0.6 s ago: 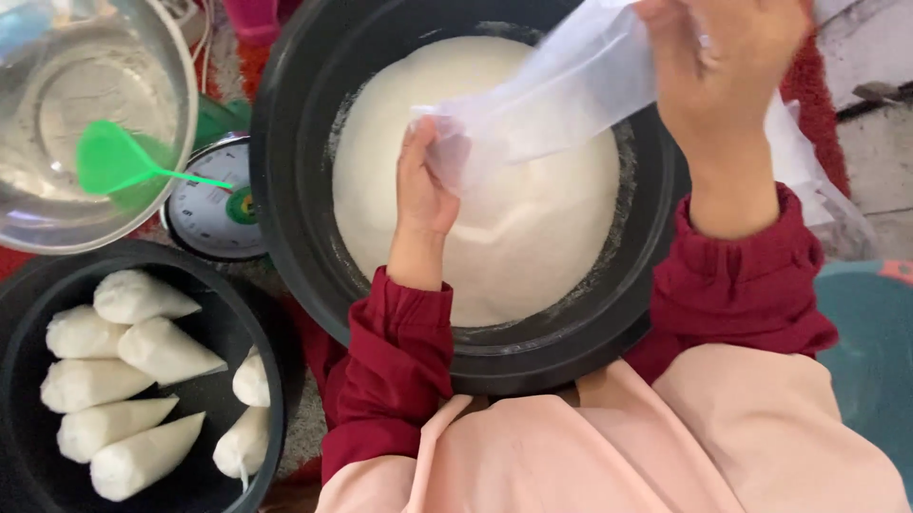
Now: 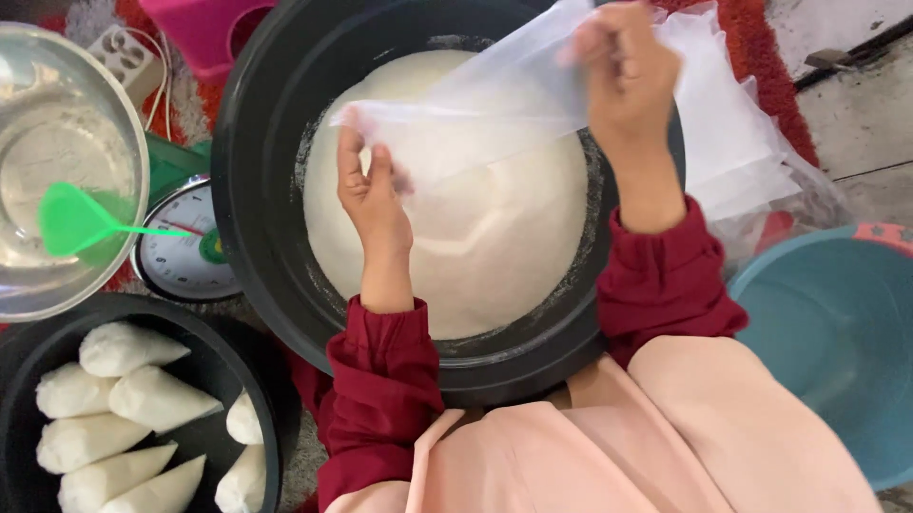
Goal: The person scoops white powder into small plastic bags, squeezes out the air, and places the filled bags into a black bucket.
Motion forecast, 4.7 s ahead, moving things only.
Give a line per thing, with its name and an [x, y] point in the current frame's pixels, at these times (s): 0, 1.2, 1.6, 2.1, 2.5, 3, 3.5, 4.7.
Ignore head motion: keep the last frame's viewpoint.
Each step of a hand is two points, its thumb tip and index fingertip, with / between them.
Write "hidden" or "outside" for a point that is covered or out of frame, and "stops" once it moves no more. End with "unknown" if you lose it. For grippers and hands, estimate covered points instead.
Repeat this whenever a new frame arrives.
empty clear plastic bag: [485, 107] [489, 134] [486, 125] [767, 63] [705, 122] stops
cone-shaped bag of white powder: [160, 399] [160, 399] [160, 399] [160, 399] [160, 399] [160, 399] [160, 399] [121, 398]
left hand: [383, 151]/[350, 119] [387, 153]/[318, 117] [380, 151]/[347, 122] [375, 144]/[395, 140] [388, 148]/[379, 136] [409, 165]/[401, 148] [412, 174]/[424, 163] [160, 370]/[80, 415]
right hand: [573, 41]/[585, 27] [571, 79]/[569, 74] [574, 75]/[565, 75] [807, 92]/[811, 84] [768, 137]/[827, 144] [476, 144]/[462, 133] [438, 132]/[456, 127] [470, 147]/[460, 107]

